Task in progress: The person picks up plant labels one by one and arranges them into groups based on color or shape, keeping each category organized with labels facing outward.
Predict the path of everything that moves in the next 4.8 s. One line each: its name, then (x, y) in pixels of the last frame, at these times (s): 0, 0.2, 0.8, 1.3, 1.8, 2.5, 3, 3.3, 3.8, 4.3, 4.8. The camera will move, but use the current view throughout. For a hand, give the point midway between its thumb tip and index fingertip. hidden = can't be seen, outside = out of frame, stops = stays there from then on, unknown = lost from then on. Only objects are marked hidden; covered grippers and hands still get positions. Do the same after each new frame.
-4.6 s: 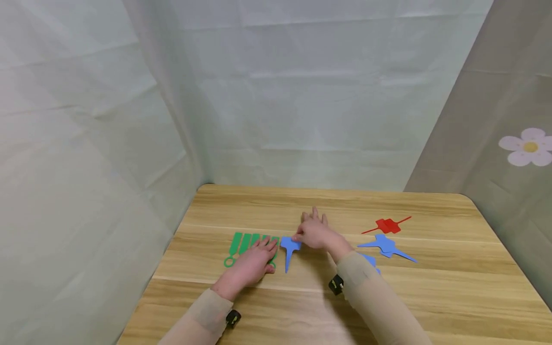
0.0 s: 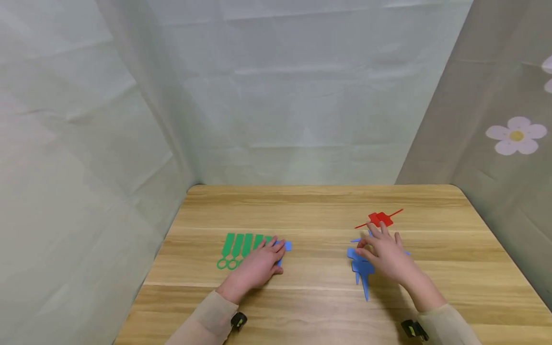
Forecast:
blue T-shaped plant label: (363, 271) (363, 271) (363, 271) (363, 271) (363, 272) (363, 272) (363, 271) (364, 270) (367, 270) (361, 269) (331, 266)
right hand: (349, 254) (353, 257) (357, 270) (355, 273) (356, 275) (358, 277) (359, 276) (360, 276) (364, 269) (361, 265) (330, 262)

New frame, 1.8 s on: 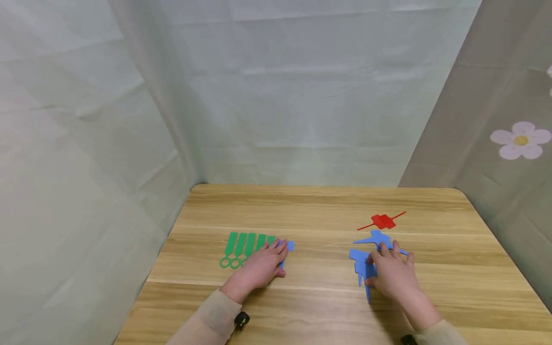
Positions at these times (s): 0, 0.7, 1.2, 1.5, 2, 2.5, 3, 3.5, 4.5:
blue T-shaped plant label: (365, 273) (365, 273) (365, 272) (366, 272) (369, 271) (363, 270) (334, 267) (326, 260) (315, 258)
right hand: (358, 276) (360, 278) (361, 278) (362, 278) (366, 270) (363, 266) (332, 263) (326, 255) (314, 252)

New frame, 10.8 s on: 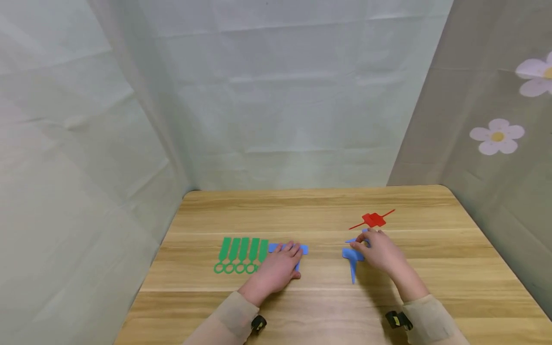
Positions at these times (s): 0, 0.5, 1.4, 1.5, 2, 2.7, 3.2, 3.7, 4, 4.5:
right hand: (345, 246) (351, 249) (346, 258) stops

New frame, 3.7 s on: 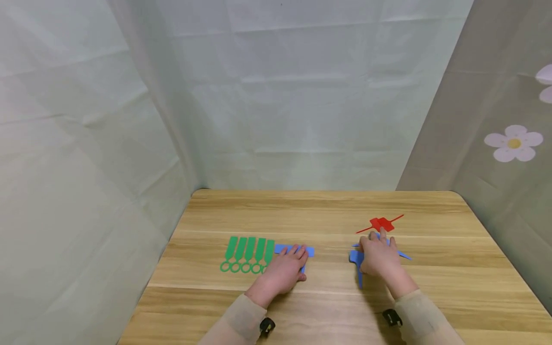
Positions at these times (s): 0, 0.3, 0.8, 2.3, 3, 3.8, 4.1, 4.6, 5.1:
blue T-shaped plant label: (358, 261) (358, 260) (358, 260) (326, 256) stops
right hand: (356, 264) (355, 266) (352, 264) (318, 250) stops

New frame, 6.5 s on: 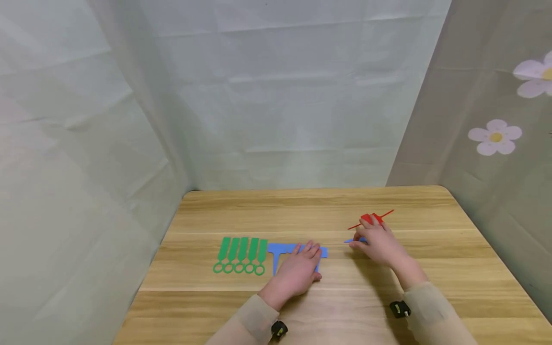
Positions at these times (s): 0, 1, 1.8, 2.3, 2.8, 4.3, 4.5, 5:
blue T-shaped plant label: (363, 240) (363, 240) (365, 236) (365, 236) (364, 235) (364, 232) (365, 240) (360, 223)
right hand: (343, 246) (371, 243) (360, 242) (363, 242) (365, 240) (362, 240) (364, 242) (354, 231)

